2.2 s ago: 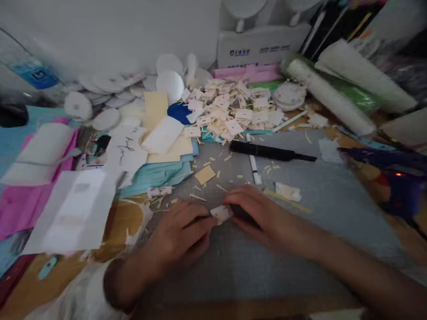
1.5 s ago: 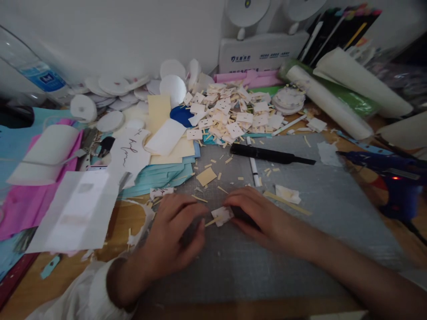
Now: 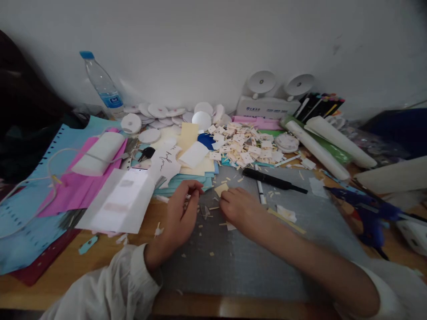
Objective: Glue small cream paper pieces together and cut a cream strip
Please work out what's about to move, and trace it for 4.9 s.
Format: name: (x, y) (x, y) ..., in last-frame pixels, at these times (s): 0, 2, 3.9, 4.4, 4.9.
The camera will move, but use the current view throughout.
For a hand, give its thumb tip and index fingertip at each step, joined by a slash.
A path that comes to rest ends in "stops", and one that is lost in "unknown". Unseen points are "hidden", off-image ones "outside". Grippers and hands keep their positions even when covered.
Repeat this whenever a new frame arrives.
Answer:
blue hot glue gun: (368, 208) (359, 191) (281, 206) (359, 192) (350, 198)
left hand: (196, 190)/(202, 190) (221, 204)/(220, 204) (225, 210)/(224, 210) (223, 208)/(224, 207) (221, 207)/(220, 206)
right hand: (224, 207)/(223, 213) (316, 194)/(333, 198) (267, 208)/(272, 199) (342, 197)/(358, 202) (324, 235)/(317, 224)

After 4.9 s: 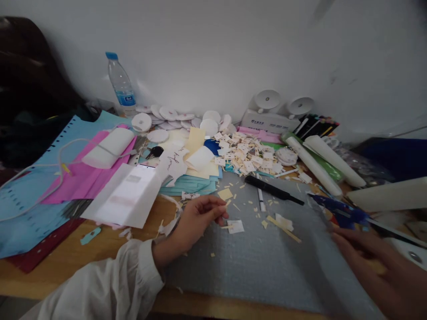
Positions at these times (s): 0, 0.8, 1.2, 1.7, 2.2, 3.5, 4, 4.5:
small white and cream paper piece with tabs: (236, 227) (236, 227) (236, 227) (238, 224) (237, 225) (237, 225) (235, 218) (233, 218)
tiny cream paper sliver: (228, 204) (233, 209) (254, 207) (248, 220) (247, 221) (253, 216) stops
long cream paper strip: (284, 229) (284, 229) hidden hidden hidden hidden (283, 228) (305, 259)
left hand: (228, 207)/(227, 206) (231, 211)/(216, 212) (225, 214)/(230, 212) (232, 241)/(247, 234) (234, 250)/(248, 232) (235, 250)/(247, 231) (232, 239)/(243, 227) (227, 219)/(238, 218)
right hand: (322, 242)/(315, 232) (232, 212)/(232, 217) (255, 208)/(254, 211) (249, 220)/(248, 225) (248, 222)/(248, 226) (279, 218)/(274, 221) (296, 239)/(295, 237) (327, 286)/(322, 283)

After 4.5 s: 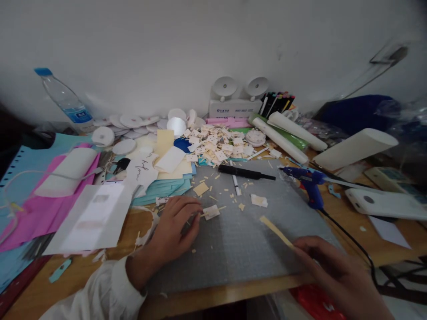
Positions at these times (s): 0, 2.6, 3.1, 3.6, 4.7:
long cream paper strip: (277, 232) (247, 235) (247, 234) (246, 235) (245, 237)
black craft knife: (244, 172) (302, 241) (289, 252) (287, 254) (280, 272)
left hand: (196, 217)/(206, 213) (253, 268)/(241, 229) (254, 268)/(239, 228) (243, 263)/(235, 226) (237, 251)/(235, 225)
right hand: (294, 252)/(292, 250) (279, 237)/(277, 219) (266, 243)/(256, 227) (265, 243)/(253, 230) (265, 256)/(249, 238)

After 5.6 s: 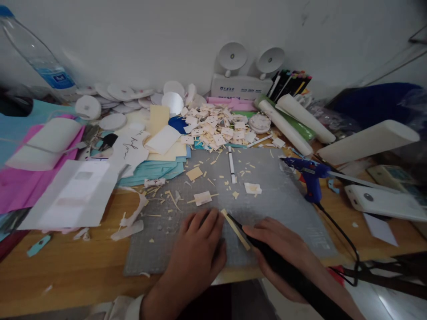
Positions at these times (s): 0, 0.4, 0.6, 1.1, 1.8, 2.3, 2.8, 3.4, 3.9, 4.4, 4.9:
long cream paper strip: (236, 229) (236, 231) (236, 231) (236, 232) (235, 232) (235, 232) (238, 239) (201, 225) (201, 210) (194, 201) (196, 200)
black craft knife: (284, 268) (277, 270) (274, 272) (275, 278) (282, 293) (287, 302) (264, 223) (249, 172) (239, 170) stops
left hand: (223, 239)/(226, 217) (223, 236)/(228, 211) (223, 234)/(226, 210) (222, 233)/(225, 209) (223, 234)/(225, 209) (223, 234)/(225, 209) (222, 230)/(224, 220) (212, 246)/(210, 266) (205, 235)/(201, 253) (194, 206)/(190, 211) (162, 174)/(154, 160)
right hand: (258, 244)/(242, 233) (256, 248)/(243, 237) (254, 250)/(243, 238) (258, 260)/(246, 245) (272, 277)/(257, 263) (285, 297)/(269, 280) unknown

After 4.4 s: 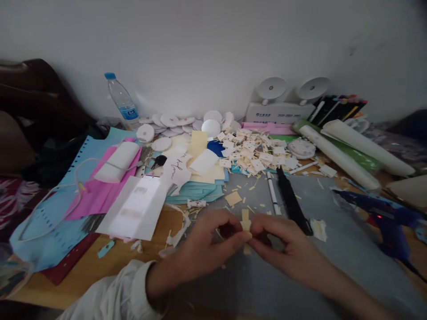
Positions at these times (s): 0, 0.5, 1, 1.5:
left hand: (250, 237)/(243, 241) (208, 195)/(200, 180) (224, 207)/(227, 199) (245, 236)/(242, 241)

